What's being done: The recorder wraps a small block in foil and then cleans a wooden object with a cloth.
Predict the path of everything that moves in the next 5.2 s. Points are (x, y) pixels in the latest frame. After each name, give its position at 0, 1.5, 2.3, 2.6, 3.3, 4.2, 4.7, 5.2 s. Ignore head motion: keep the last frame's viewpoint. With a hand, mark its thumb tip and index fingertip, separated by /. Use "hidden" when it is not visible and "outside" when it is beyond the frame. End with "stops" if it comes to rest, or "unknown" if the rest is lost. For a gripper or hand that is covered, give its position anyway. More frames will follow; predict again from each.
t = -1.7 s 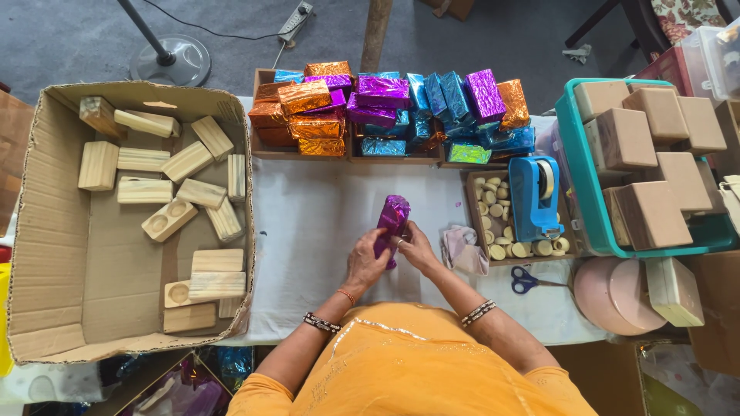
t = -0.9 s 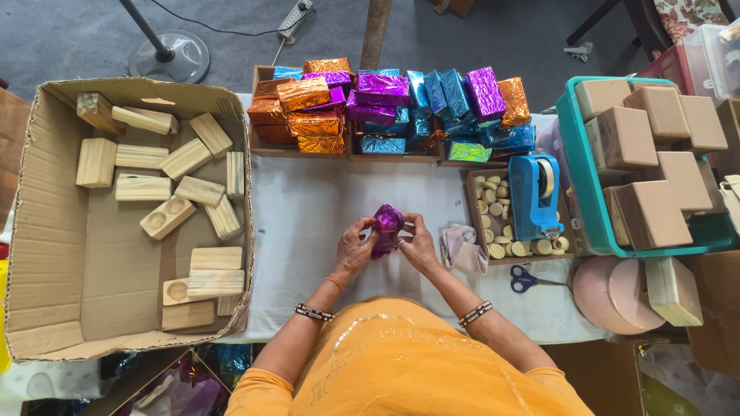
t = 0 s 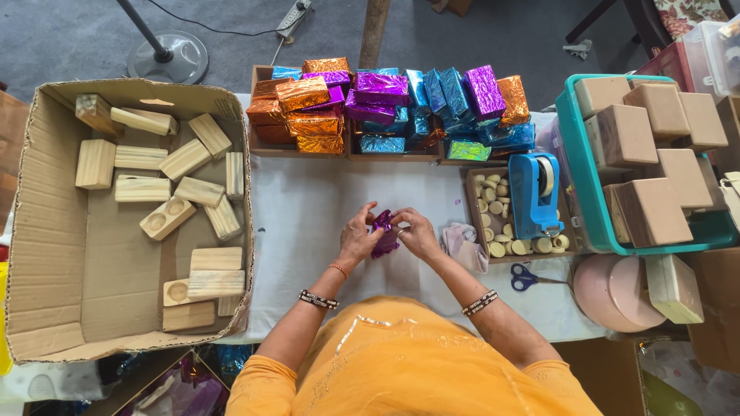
strip of clear tape: hidden hidden hidden hidden (545, 201) (544, 228) (545, 244) (395, 229)
left hand: (382, 228)/(374, 206) (385, 237)/(384, 230) (379, 237)/(387, 229) (374, 234)/(383, 224) (376, 235)/(384, 226) (376, 234)/(382, 226) (374, 237)/(384, 227) (380, 238)/(387, 230)
right hand: (394, 228)/(391, 222) (403, 245)/(392, 228) (404, 249)/(397, 227) (481, 235)/(479, 226) (546, 203)/(547, 207) (545, 231)/(544, 233) (546, 245)/(544, 248) (397, 227)/(396, 231)

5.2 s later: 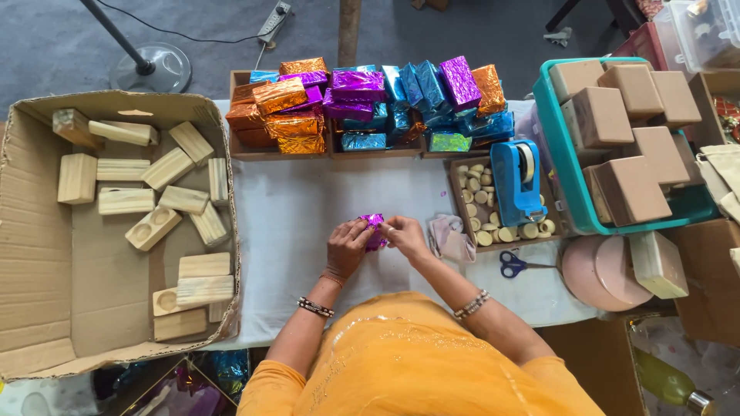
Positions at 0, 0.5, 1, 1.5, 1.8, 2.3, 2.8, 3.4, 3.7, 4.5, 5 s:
purple foil-wrapped block: (373, 230) (373, 231) (373, 232) (373, 231) (373, 230) (372, 229) (352, 225) (375, 226) stops
left hand: (365, 235)/(371, 227) (367, 236)/(369, 231) (370, 234)/(370, 220) (369, 236)/(372, 220) (366, 239)/(371, 219) (367, 237)/(368, 216) (339, 226)/(326, 212) (358, 239)/(345, 228) (366, 229)/(361, 219) (351, 230)/(352, 219) (372, 227)/(369, 217)
right hand: (382, 224)/(382, 228) (377, 224)/(382, 230) (375, 227)/(382, 235) (375, 229)/(381, 240) (376, 232)/(386, 244) (375, 231)/(386, 231) (396, 235)/(401, 232) (389, 229)/(389, 217) (389, 233)/(387, 214) (390, 234)/(388, 214) (389, 233)/(393, 222)

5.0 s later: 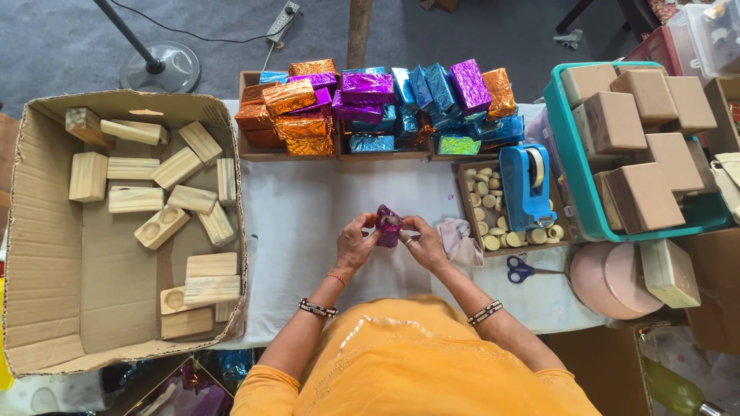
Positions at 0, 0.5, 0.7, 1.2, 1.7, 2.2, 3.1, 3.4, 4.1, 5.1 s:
left hand: (381, 228)/(378, 218) (384, 231)/(387, 225) (385, 230)/(387, 225) (386, 229)/(388, 209) (385, 230)/(386, 227) (386, 235)/(387, 230) (382, 235)/(387, 231) (388, 233)/(386, 230) (387, 230)/(383, 214) (385, 232)/(380, 217)
right hand: (397, 234)/(401, 223) (398, 231)/(397, 223) (398, 229)/(397, 223) (399, 229)/(397, 212) (400, 233)/(397, 225) (400, 236)/(396, 227) (405, 242)/(394, 230) (408, 241)/(394, 228) (410, 245)/(394, 228) (550, 199)/(556, 197)

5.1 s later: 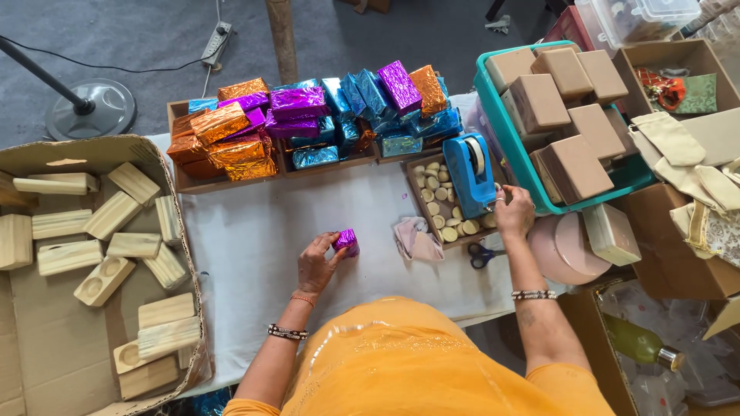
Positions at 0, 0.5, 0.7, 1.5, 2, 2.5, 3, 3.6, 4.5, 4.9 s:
strip of clear tape: hidden (490, 181) (496, 186) (503, 211) (433, 226) (356, 242) (355, 241) hidden hidden hidden
right hand: (499, 190)/(505, 187) (496, 186)/(498, 193) (500, 191)/(500, 198) (498, 211)/(499, 215) (444, 235)/(442, 236) (355, 242)/(358, 248) (356, 243)/(361, 251) (351, 242)/(360, 247) (348, 243)/(357, 244) (353, 248)/(360, 248)

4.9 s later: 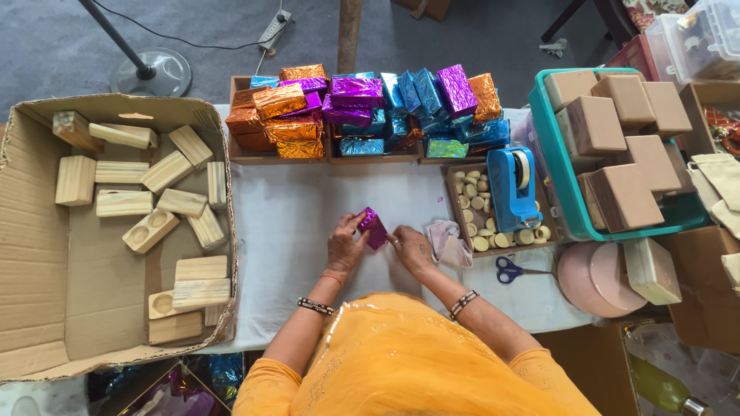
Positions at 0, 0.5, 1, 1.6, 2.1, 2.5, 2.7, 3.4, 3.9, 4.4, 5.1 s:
purple foil-wrapped block: (372, 228) (359, 230) (375, 235) (367, 241) (367, 243) (370, 246) (372, 245) (407, 107) (397, 83) (402, 91) (402, 91)
pale pink cloth: (449, 243) (449, 243) (449, 243) (449, 243) (449, 243) (449, 243) (449, 243) (449, 243) (449, 243) (449, 243) (440, 256)
left hand: (369, 232)/(365, 212) (345, 229)/(336, 221) (348, 225)/(352, 233) (351, 245)/(349, 243) (350, 246)/(348, 244) (353, 246)/(351, 243) (354, 245)/(354, 243) (344, 241)/(347, 238) stops
right hand: (388, 236)/(394, 237) (397, 249)/(402, 233) (389, 249)/(396, 231) (409, 247)/(405, 247) (409, 244)/(404, 250) (384, 264)/(393, 229) (384, 264)/(388, 233) (412, 127)/(427, 109) (390, 99)/(409, 88) (400, 133)/(406, 124) (434, 269)/(430, 250)

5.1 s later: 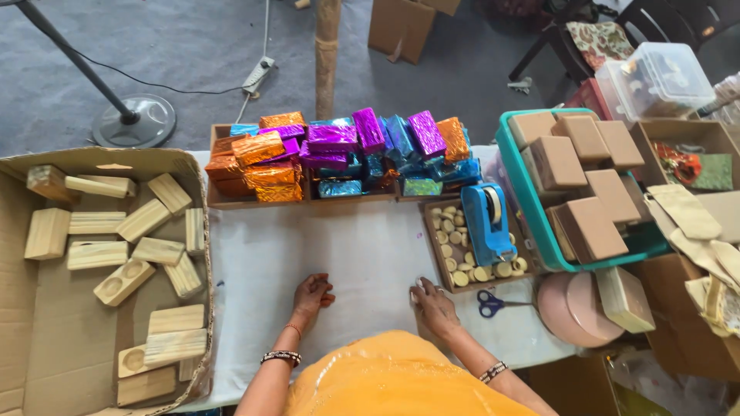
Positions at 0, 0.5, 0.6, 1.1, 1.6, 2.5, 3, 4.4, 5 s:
pale pink cloth: (422, 292) (394, 287) (393, 287) (395, 284) (401, 284) (402, 290) (401, 289) (351, 293) (348, 298)
pale wooden block: (176, 346) (176, 346) (176, 346) (176, 346) (191, 347) (225, 271) (321, 295) hidden hidden
left hand: (326, 280)/(328, 276) (324, 288)/(326, 281) (324, 290)/(326, 283) (297, 273)/(295, 263) (198, 319)/(166, 317) (226, 278)/(209, 261) (320, 309)/(315, 282) (355, 279)/(375, 274) (357, 279)/(370, 274)
right hand: (417, 306)/(412, 286) (394, 303)/(389, 280) (391, 310)/(389, 285) (395, 307)/(391, 285) (398, 307)/(396, 286) (397, 309)/(397, 288) (398, 308)/(398, 287) (351, 286)/(345, 279) (346, 295)/(343, 286)

